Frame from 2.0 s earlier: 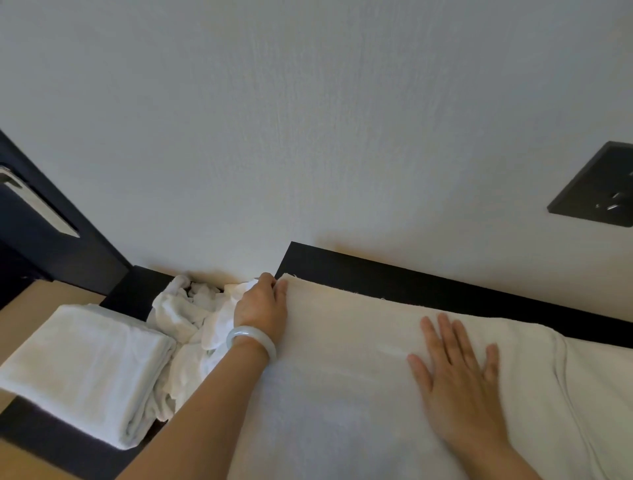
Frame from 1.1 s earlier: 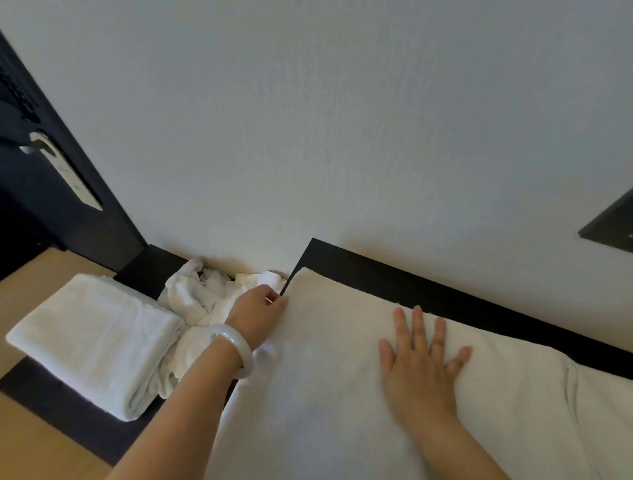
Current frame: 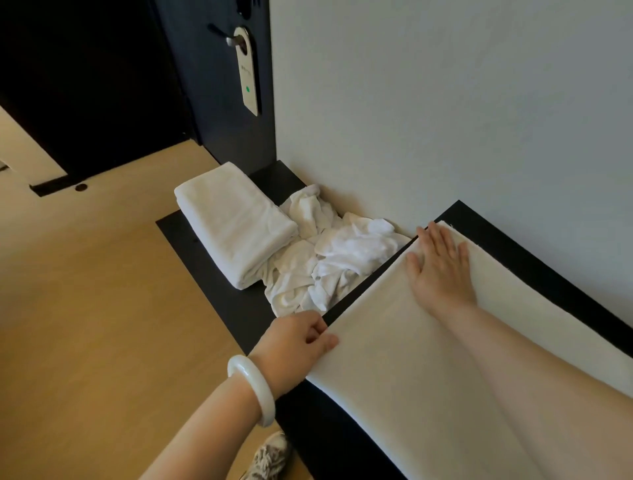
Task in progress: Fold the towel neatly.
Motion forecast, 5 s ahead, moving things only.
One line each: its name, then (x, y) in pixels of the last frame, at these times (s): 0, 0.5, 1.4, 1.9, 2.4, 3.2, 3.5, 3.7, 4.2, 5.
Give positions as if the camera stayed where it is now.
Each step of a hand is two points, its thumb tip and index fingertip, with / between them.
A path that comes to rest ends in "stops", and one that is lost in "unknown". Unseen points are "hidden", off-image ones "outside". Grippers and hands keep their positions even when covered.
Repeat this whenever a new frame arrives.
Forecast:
white bath towel: (455, 381) (571, 466) (536, 430) (565, 444) (574, 456) (580, 467) (575, 451) (567, 454) stops
left hand: (336, 331)/(332, 336) (423, 356)/(428, 308) (555, 462)/(546, 415) outside/(594, 455) outside outside/(624, 464) outside/(623, 460) outside/(621, 463) outside/(632, 471) outside
right hand: (414, 253)/(422, 227) (433, 387)/(448, 361) outside outside outside outside outside outside outside outside

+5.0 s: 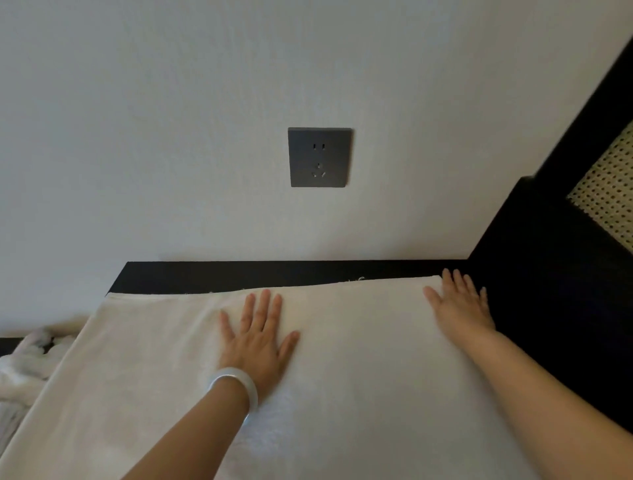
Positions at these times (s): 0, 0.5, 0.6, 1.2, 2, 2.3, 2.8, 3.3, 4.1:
white bath towel: (287, 381) (287, 381) (287, 381) (287, 381) (212, 428) (196, 420) (202, 419) stops
left hand: (291, 333)/(275, 292) (314, 383)/(303, 331) (343, 404)/(323, 344) (257, 462)/(253, 386) (260, 409)/(267, 376) (235, 423)/(242, 415) (236, 460)/(249, 402) (292, 351)/(280, 310) (280, 360)/(278, 314)
right hand: (431, 286)/(450, 268) (490, 398)/(516, 362) (465, 409)/(490, 363) (489, 453)/(506, 405) (364, 394)/(361, 383) (243, 432)/(257, 407) (250, 350)/(263, 328) (310, 344)/(330, 305) (309, 297)/(331, 268)

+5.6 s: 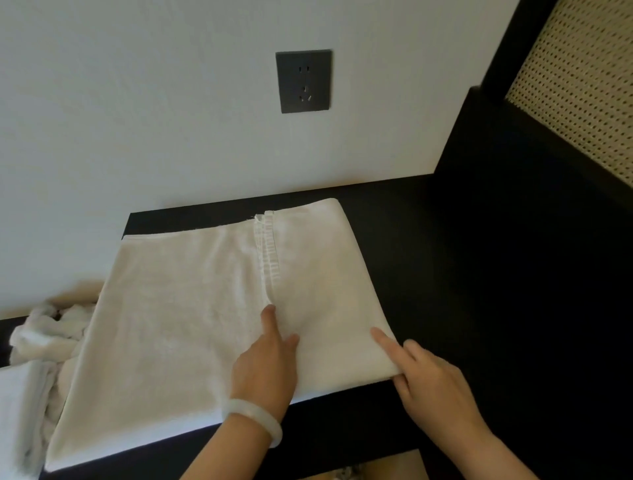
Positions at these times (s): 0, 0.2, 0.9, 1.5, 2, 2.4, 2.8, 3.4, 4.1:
white bath towel: (232, 317) (235, 319) (225, 314) (225, 314) (237, 316) (232, 301) (310, 300) (264, 336) (258, 341)
left hand: (293, 327)/(272, 302) (295, 328)/(290, 296) (298, 316)/(290, 278) (154, 331)/(136, 301) (132, 333)/(79, 336) (159, 279)/(174, 271) (327, 278)/(322, 254) (279, 323)/(277, 296) (157, 337)/(135, 341)
right hand: (384, 377)/(377, 321) (396, 363)/(383, 310) (315, 321)/(327, 294) (248, 305)/(270, 260) (251, 304)/(271, 258) (289, 266)/(286, 248) (360, 255)/(371, 244) (269, 274)/(241, 271) (314, 243)/(319, 247)

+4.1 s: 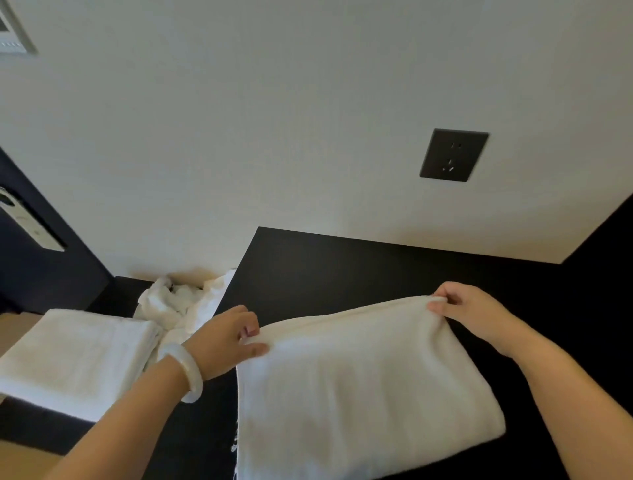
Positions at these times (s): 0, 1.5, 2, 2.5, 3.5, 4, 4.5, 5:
white bath towel: (361, 386) (338, 360) (339, 357) (343, 359) (351, 358) (341, 363) stops
left hand: (272, 346)/(257, 343) (443, 358)/(452, 324) (441, 354)/(443, 315) (374, 332)/(373, 298) (235, 386)/(230, 386) (224, 398)/(223, 420) (301, 343)/(301, 304) (302, 346)/(298, 306)
right hand: (427, 306)/(431, 311) (463, 364)/(456, 385) (458, 369)/(459, 392) (422, 333)/(432, 303) (269, 314)/(270, 297) (256, 315)/(261, 293) (323, 327)/(325, 296) (413, 335)/(427, 302)

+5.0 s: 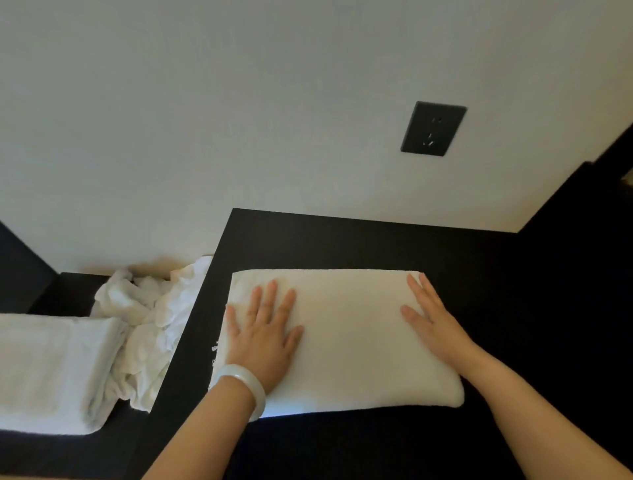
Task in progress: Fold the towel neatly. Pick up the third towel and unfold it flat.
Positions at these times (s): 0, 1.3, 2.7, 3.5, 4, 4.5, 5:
white bath towel: (336, 338) outside (49, 364) (30, 357) stops
white bath towel: (166, 327) (166, 327) (166, 327) (166, 327) (145, 300) (165, 319) (110, 286)
left hand: (299, 323)/(288, 285) outside outside (170, 313)/(161, 278) (160, 309)/(150, 294) (165, 326)/(158, 310) (128, 272)/(129, 247)
right hand: (402, 304)/(413, 272) (60, 335)/(76, 339) (77, 356)/(96, 351) (190, 297)/(205, 265) (171, 251)/(193, 230) (177, 314)/(211, 318) (183, 226)/(201, 229)

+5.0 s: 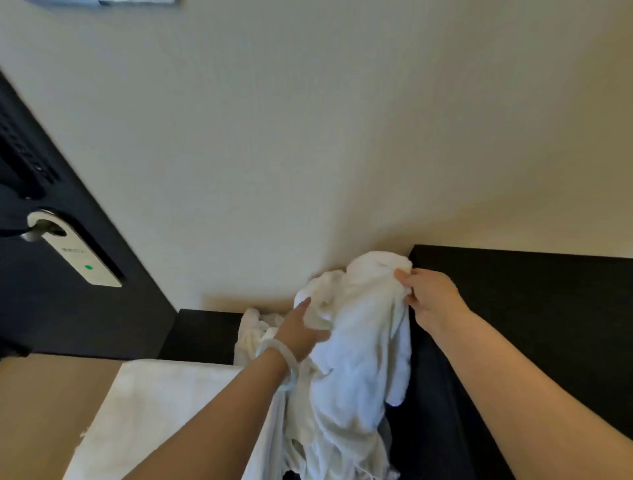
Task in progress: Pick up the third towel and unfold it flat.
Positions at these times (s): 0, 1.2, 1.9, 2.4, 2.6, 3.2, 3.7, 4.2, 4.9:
white bath towel: (351, 361) outside outside outside outside outside outside outside outside
left hand: (328, 331)/(312, 297) outside (539, 368)/(503, 326) (581, 329)/(556, 292) (565, 322)/(539, 284) (590, 319)/(548, 300) (589, 206)/(591, 207) outside outside
right hand: (393, 274)/(399, 275) outside outside outside outside outside outside outside outside

